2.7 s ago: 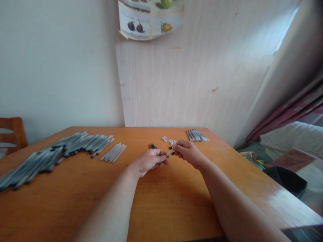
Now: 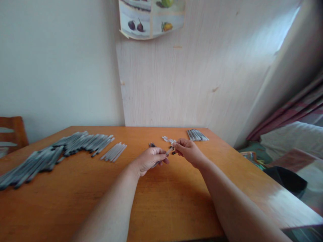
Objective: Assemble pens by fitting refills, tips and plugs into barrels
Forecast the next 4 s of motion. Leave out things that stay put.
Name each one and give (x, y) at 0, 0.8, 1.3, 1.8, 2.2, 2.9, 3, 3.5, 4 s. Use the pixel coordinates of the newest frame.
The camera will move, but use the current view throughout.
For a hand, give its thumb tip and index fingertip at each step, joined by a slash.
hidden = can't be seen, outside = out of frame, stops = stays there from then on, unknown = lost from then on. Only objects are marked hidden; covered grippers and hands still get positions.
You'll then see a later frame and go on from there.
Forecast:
translucent pen with black end plug: (162, 159) (163, 157) (165, 155) (164, 158) (166, 155) (166, 158) (166, 159) (156, 146) (152, 145)
left hand: (168, 156)/(168, 157) (168, 155)/(169, 157) (168, 154)/(168, 155) (168, 152)/(169, 158) (169, 153)/(169, 158) (171, 156)/(169, 159) (171, 156)/(169, 159) (160, 144)/(159, 146) (155, 142)/(155, 144)
right hand: (173, 144)/(176, 149) (174, 143)/(176, 150) (173, 143)/(176, 149) (175, 142)/(176, 148) (174, 142)/(177, 148) (173, 142)/(175, 149) (173, 142)/(175, 148) (191, 135)/(191, 139) (183, 146)/(180, 146)

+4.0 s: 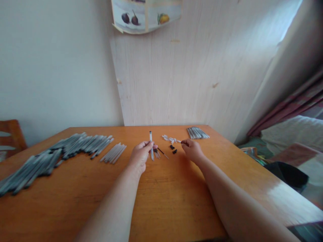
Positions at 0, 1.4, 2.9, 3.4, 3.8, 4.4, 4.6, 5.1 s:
left hand: (155, 142)/(154, 144) (152, 144)/(152, 144) (150, 141)/(148, 142) (153, 142)/(151, 144) (154, 142)/(153, 144) stops
right hand: (183, 145)/(181, 144) (177, 147)/(178, 142) (162, 155)/(164, 160) (161, 154)/(163, 159) (161, 154)/(163, 157) (163, 154)/(163, 156) stops

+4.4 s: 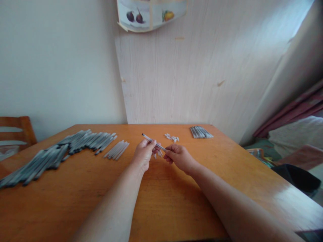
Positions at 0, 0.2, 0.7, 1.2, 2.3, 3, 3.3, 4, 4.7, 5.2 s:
translucent pen with black end plug: (154, 143) (154, 142) (154, 142) (154, 142) (153, 143) (153, 143) (153, 143) (152, 143) (165, 136) (179, 134)
left hand: (157, 140)/(156, 142) (157, 140)/(156, 142) (158, 140)/(156, 142) (157, 140)/(155, 141) (155, 140)/(154, 141) (156, 139)/(154, 142) (156, 139)/(154, 142) (155, 139)/(153, 143) (147, 138)/(147, 143) (146, 140)/(146, 144)
right hand: (165, 151)/(166, 154) (166, 152)/(165, 154) (167, 152)/(166, 154) (166, 151)/(165, 152) (167, 151)/(166, 154) (166, 150)/(167, 156) (166, 150)/(167, 157) (166, 152)/(167, 153) (174, 144)/(175, 147) (185, 140)/(185, 143)

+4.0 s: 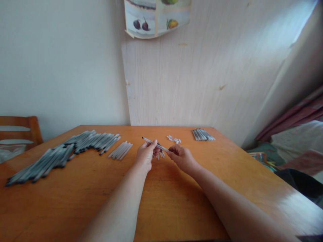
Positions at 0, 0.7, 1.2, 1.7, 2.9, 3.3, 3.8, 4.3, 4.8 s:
translucent pen with black end plug: (155, 145) (167, 138) (182, 135) (201, 131) (206, 133) stops
left hand: (158, 140)/(156, 144) (151, 139)/(150, 145) stops
right hand: (169, 153)/(170, 154) (177, 146)/(177, 148) (188, 142)/(187, 145) (206, 137)/(205, 141) (209, 137)/(209, 139) (208, 138)/(208, 140) (213, 138)/(210, 140) unknown

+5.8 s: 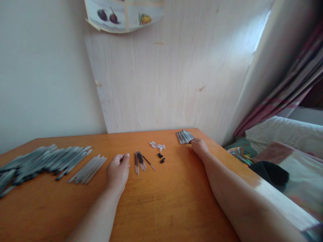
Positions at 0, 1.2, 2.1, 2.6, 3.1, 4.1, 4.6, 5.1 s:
left hand: (129, 154)/(129, 159) (129, 154)/(129, 160) (128, 153)/(129, 158) (128, 153)/(130, 158) (128, 154)/(129, 159) (117, 156)/(117, 159) (96, 169)/(93, 169) (95, 175)/(92, 174)
right hand: (192, 142)/(190, 144) (197, 141)/(192, 140) (196, 147)/(192, 145) (187, 149)/(184, 149) unknown

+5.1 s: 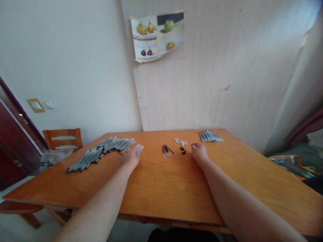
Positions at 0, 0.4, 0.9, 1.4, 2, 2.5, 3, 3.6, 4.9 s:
empty translucent pen barrel: (141, 150) (140, 151) (142, 149) (149, 142) (155, 144) (158, 144) (160, 143) (160, 142) (148, 144)
black ink refill: (172, 152) (172, 152) (172, 152) (172, 152) (172, 152) (173, 151) (171, 153) (169, 154) (162, 153)
left hand: (138, 154)/(137, 154) (138, 155)/(136, 156) (140, 153)/(139, 154) (151, 145)/(152, 146) (159, 146)/(158, 147) (162, 148)/(162, 148) (165, 148)/(164, 147) (164, 146)/(163, 145) (153, 146)/(153, 145)
right hand: (193, 146)/(190, 147) (193, 146)/(190, 148) (193, 146)/(190, 147) (181, 152)/(181, 153) (180, 157)/(180, 158) (180, 157)/(181, 158) (177, 157)/(178, 160) (173, 156)/(175, 160) (170, 159)/(174, 163)

